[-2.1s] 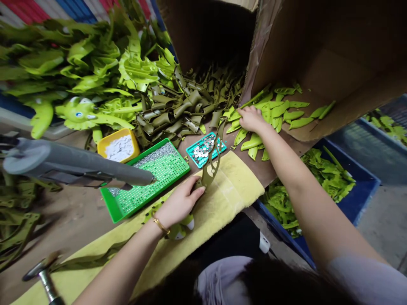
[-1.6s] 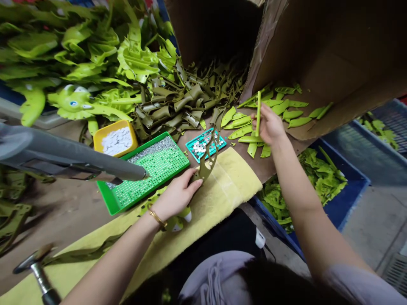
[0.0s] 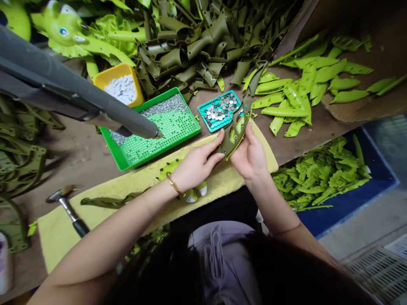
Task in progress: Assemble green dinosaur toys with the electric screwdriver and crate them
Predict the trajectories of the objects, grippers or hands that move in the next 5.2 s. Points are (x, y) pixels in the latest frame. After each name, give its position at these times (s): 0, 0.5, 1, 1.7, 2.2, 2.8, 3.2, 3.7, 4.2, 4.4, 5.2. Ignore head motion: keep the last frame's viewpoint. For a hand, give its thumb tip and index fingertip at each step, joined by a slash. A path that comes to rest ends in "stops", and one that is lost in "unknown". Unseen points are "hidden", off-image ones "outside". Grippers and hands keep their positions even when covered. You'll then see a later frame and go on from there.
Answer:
green dinosaur toy bow: (197, 174) (196, 177) (194, 174) (186, 175) (183, 177) (180, 180) (183, 187) (180, 187) (167, 182) (161, 189) (136, 193)
lime green curved cover piece: (283, 112) (283, 112) (283, 112) (280, 108) (220, 159) (230, 145) (228, 160) (235, 159) (221, 149) (202, 162) (162, 177)
grey electric screwdriver: (70, 89) (70, 89) (70, 89) (70, 89) (70, 89) (70, 89) (70, 89) (70, 89) (70, 89) (70, 89) (150, 100)
left hand: (223, 155)/(226, 130) (225, 156)/(228, 136) (223, 156)/(225, 134) (224, 161)/(222, 154) unknown
right hand: (248, 122)/(237, 117) (249, 125)/(240, 123) (234, 135)/(231, 131) (277, 109)/(281, 100) (223, 164)/(215, 152) (221, 151)/(223, 152) (238, 135)/(240, 146) (234, 143)/(230, 154) (201, 167)/(207, 173) (186, 153)/(198, 160) (98, 130)/(112, 116)

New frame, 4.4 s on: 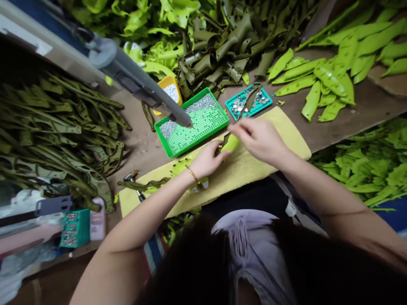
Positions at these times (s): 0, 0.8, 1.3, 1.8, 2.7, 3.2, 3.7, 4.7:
green dinosaur toy bow: (197, 169) (184, 173) (183, 174) (177, 171) stops
lime green curved cover piece: (231, 142) (201, 157) (198, 159) (201, 151) (193, 153) stops
grey electric screwdriver: (137, 83) (186, 97) (173, 107) (219, 124) (178, 103) (174, 108) (179, 161) (155, 112)
left hand: (231, 153)/(225, 145) (202, 168)/(206, 157) (200, 168)/(205, 157) (197, 165)/(201, 156) (194, 163)/(195, 161) stops
right hand: (219, 133)/(228, 141) (158, 120)/(164, 112) (151, 123)/(162, 106) (211, 136)/(206, 118) (164, 118)/(168, 111) (162, 121)/(159, 108) (184, 173)/(176, 151) (148, 128)/(143, 111)

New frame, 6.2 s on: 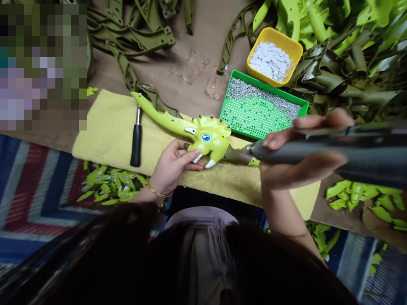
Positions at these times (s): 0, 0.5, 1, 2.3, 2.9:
green dinosaur toy bow: (214, 141) (213, 143) (224, 150) stops
grey electric screwdriver: (340, 154) (306, 188) (322, 105) (376, 120) (304, 145)
left hand: (205, 153)/(189, 149) (202, 155)/(187, 152) (212, 161)/(200, 157) stops
right hand: (328, 157)/(329, 115) (240, 186)/(259, 139) (287, 99)/(307, 79) (306, 110)/(328, 92) (252, 142)/(274, 115)

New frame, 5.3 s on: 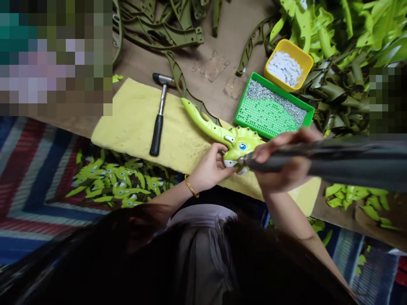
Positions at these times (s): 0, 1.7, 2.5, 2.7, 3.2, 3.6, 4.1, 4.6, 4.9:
green dinosaur toy bow: (247, 148) (246, 156) (257, 159) (253, 160) (248, 159) (248, 160) (246, 160) (246, 157) (260, 164)
lime green curved cover piece: hidden (294, 173) (303, 172) (297, 173) (294, 173) (295, 173) (295, 174) (293, 171) (308, 174)
grey electric screwdriver: hidden (346, 133) (338, 96) (327, 125) (319, 126) (316, 125) (318, 132) (313, 97) (310, 77)
left hand: (238, 168)/(227, 152) (215, 132)/(210, 128) (226, 138)/(216, 133) (228, 139)/(217, 134) (229, 138)/(217, 133) (231, 135)/(215, 130) (229, 134)/(214, 131) (232, 135)/(214, 133) (223, 131)/(210, 127)

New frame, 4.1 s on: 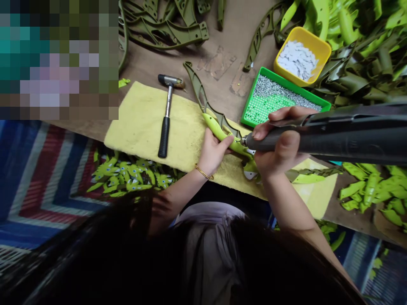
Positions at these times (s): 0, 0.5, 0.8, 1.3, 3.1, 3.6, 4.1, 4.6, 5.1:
green dinosaur toy bow: (254, 162) (254, 159) (269, 166) (268, 165) (139, 157) (215, 105) (235, 98) (240, 109) (147, 134)
lime green curved cover piece: (308, 179) (306, 176) (323, 179) (321, 179) (239, 150) outside outside outside outside
grey electric screwdriver: (337, 137) (332, 96) (328, 73) (365, 70) outside stops
small white plastic piece: hidden hidden hidden hidden (282, 60) (334, 50) outside (260, 146) hidden
left hand: (236, 135)/(221, 132) (239, 138)/(221, 134) (229, 133)/(216, 129) (227, 130)/(215, 125) (100, 174)/(93, 163) (211, 158)/(198, 157) (227, 151)/(214, 154) (219, 149)/(224, 153) (140, 166)/(159, 176)

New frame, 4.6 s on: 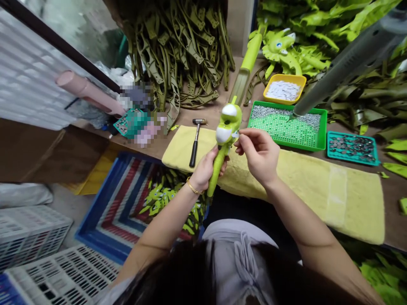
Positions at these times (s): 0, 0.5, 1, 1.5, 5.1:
green dinosaur toy bow: (230, 121) (183, 145) (166, 184) (177, 198) hidden
lime green curved cover piece: (252, 53) (189, 77) (176, 126) (198, 152) hidden
small black-handled hammer: (195, 142) (195, 142) (208, 144) (218, 168) (211, 146)
left hand: (219, 145)/(228, 152) (179, 162)/(188, 173) (161, 202)/(157, 211) (168, 215)/(160, 224) unknown
right hand: (242, 137)/(242, 134) (193, 146)/(200, 139) (210, 162)/(208, 149) (224, 180)/(220, 168) unknown

